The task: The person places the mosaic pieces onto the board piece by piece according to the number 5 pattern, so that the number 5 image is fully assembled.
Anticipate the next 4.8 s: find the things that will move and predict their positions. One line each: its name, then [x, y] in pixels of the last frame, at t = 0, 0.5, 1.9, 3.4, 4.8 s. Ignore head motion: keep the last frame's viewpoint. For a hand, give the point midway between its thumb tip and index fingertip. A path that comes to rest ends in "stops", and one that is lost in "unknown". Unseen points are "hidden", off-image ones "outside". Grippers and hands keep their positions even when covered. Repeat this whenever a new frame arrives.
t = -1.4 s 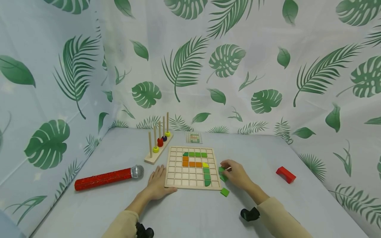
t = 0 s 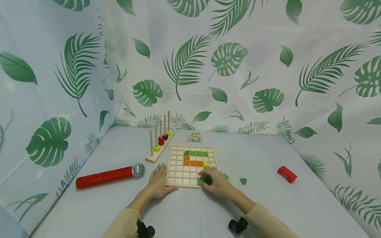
green square mosaic piece: [226, 177] [226, 177] [225, 177] [200, 176] [194, 181]
right hand: [206, 179] [208, 177] [231, 174] [206, 172] [210, 173]

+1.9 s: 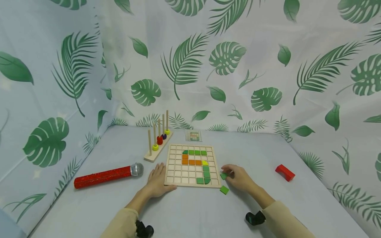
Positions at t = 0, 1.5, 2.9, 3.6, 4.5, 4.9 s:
green square mosaic piece: [223, 176] [198, 175] [192, 180] stops
green quarter-circle mosaic piece: [242, 179] [242, 179] [242, 179] [242, 179] [240, 185] [234, 180]
right hand: [230, 173] [204, 172] [209, 172] [238, 176] [246, 183] [240, 178]

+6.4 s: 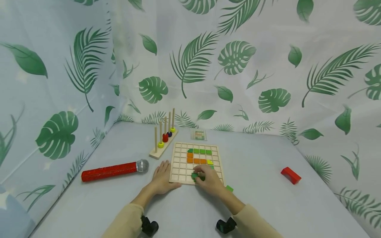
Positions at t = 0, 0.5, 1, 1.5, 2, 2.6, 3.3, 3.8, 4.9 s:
lime green square mosaic piece: [229, 188] [229, 188] [229, 188] hidden hidden [229, 189] [228, 181] [214, 173] hidden
right hand: [201, 173] [196, 176] [199, 175] [214, 175] [229, 180] [234, 187] [235, 179] [222, 172] unknown

